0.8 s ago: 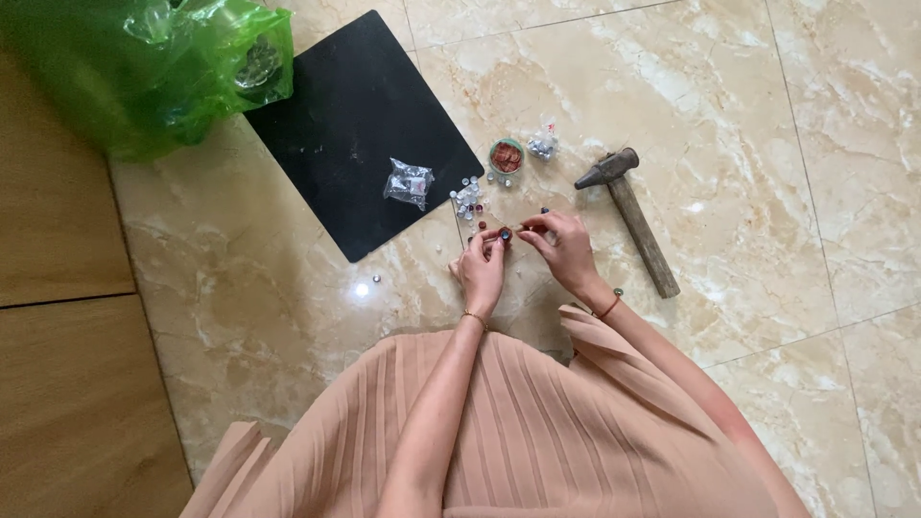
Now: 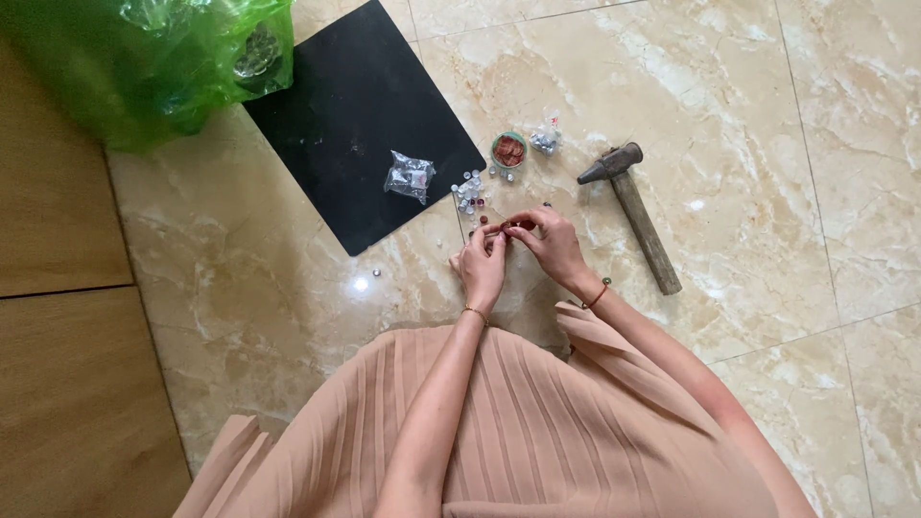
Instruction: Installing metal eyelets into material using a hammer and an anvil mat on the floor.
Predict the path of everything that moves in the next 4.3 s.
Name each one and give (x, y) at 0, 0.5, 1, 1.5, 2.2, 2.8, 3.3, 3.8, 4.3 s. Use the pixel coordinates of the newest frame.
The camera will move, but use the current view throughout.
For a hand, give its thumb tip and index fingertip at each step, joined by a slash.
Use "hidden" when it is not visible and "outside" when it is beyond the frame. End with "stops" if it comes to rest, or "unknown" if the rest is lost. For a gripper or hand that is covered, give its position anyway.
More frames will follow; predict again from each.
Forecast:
right hand: (510, 229)/(510, 221) (509, 234)/(510, 225) (504, 235)/(511, 228) (522, 219)/(528, 210) (541, 235)/(545, 219) (507, 242)/(506, 227) (505, 236)/(500, 229) (525, 228)/(521, 227) (519, 271)/(522, 261)

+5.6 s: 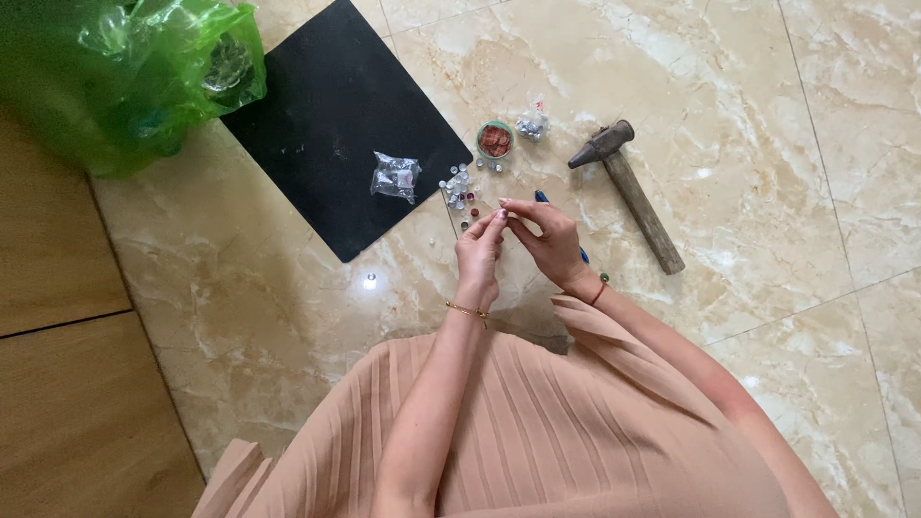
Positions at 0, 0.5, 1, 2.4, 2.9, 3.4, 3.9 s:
small brass punch: hidden hidden hidden (516, 210) (500, 218) (496, 206) (500, 206)
left hand: (502, 215)/(505, 214) (496, 213)/(504, 210) (497, 217)/(503, 210) (496, 236)/(494, 212) (499, 222)/(500, 208) (503, 209)/(503, 197) (505, 213)/(501, 201)
right hand: (509, 221)/(507, 202) (514, 218)/(513, 208) (513, 215)/(511, 208) (520, 214)/(515, 203) (507, 210)/(501, 209) (503, 203)/(512, 202) (604, 172)/(629, 148)

